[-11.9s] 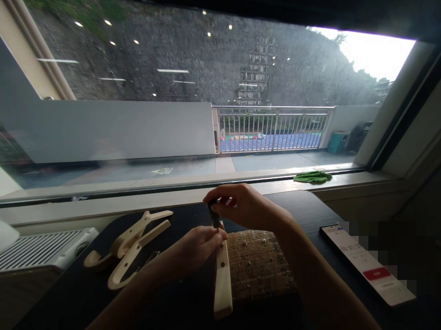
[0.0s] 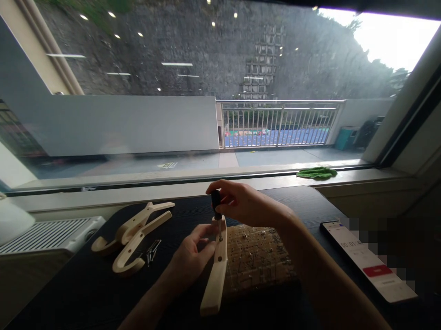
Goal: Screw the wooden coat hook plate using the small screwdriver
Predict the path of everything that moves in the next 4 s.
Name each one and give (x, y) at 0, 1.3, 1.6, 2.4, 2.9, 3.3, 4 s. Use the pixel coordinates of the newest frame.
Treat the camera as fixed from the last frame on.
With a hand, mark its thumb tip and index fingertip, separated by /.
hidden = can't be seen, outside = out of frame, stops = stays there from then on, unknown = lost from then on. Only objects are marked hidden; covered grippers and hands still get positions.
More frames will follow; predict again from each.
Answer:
right hand: (223, 210)/(209, 196) (224, 211)/(212, 197) (224, 202)/(210, 196) (216, 205)/(216, 197) (223, 202)/(209, 196) stops

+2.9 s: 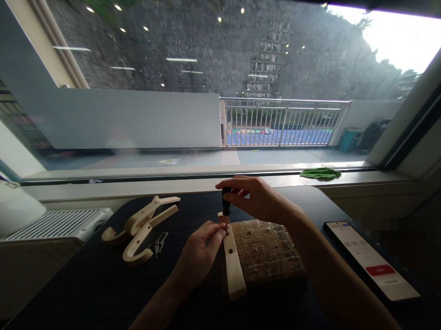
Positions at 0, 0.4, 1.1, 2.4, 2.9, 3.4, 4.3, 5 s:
left hand: (224, 231)/(232, 223) (225, 232)/(233, 223) (225, 232)/(233, 223) (190, 167)/(192, 163) (227, 215)/(232, 213) (230, 215)/(235, 214) (223, 227)/(228, 226) (231, 230)/(237, 231)
right hand: (232, 196)/(218, 190) (228, 198)/(218, 189) (230, 196)/(217, 188) (235, 203)/(224, 194) (234, 205)/(223, 196) (232, 205)/(219, 197) (232, 206)/(219, 196) (236, 199)/(220, 191)

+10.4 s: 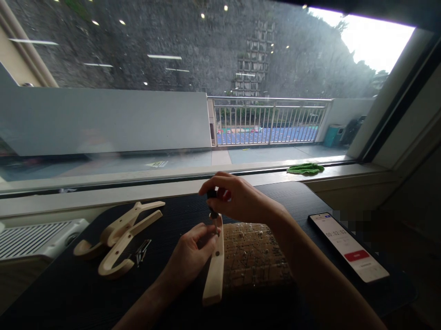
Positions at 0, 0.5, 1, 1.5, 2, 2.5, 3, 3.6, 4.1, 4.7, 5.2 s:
small black-handled screwdriver: (212, 205) (212, 207) (213, 205) (211, 207) (211, 207) (213, 216) (221, 231) (214, 202) (209, 223) (204, 238) (208, 229)
wooden coat hook: (217, 258) (217, 258) (217, 258) (217, 258) (216, 258) (216, 263) (216, 270) (174, 230) (180, 236) (179, 248) (179, 244)
brown rectangular block: (252, 254) (252, 254) (252, 254) (252, 254) (252, 254) (250, 261) (255, 266) (203, 227) (202, 212) (206, 213) (206, 208)
left hand: (217, 235)/(224, 230) (218, 236)/(225, 231) (218, 236)/(225, 232) (211, 236)/(216, 231) (212, 249)/(217, 220) (209, 288)/(218, 226) (230, 305)/(219, 226) (189, 251)/(176, 195) (179, 242)/(175, 199) (168, 232)/(183, 207) (179, 213)/(187, 197)
right hand: (214, 202)/(202, 196) (217, 202)/(200, 196) (210, 205)/(204, 196) (212, 206)/(198, 200) (216, 207)/(196, 199) (218, 217)/(196, 209) (231, 231)/(207, 224) (226, 208)/(212, 196) (219, 233)/(204, 221) (218, 249)/(205, 236) (220, 240)/(208, 230)

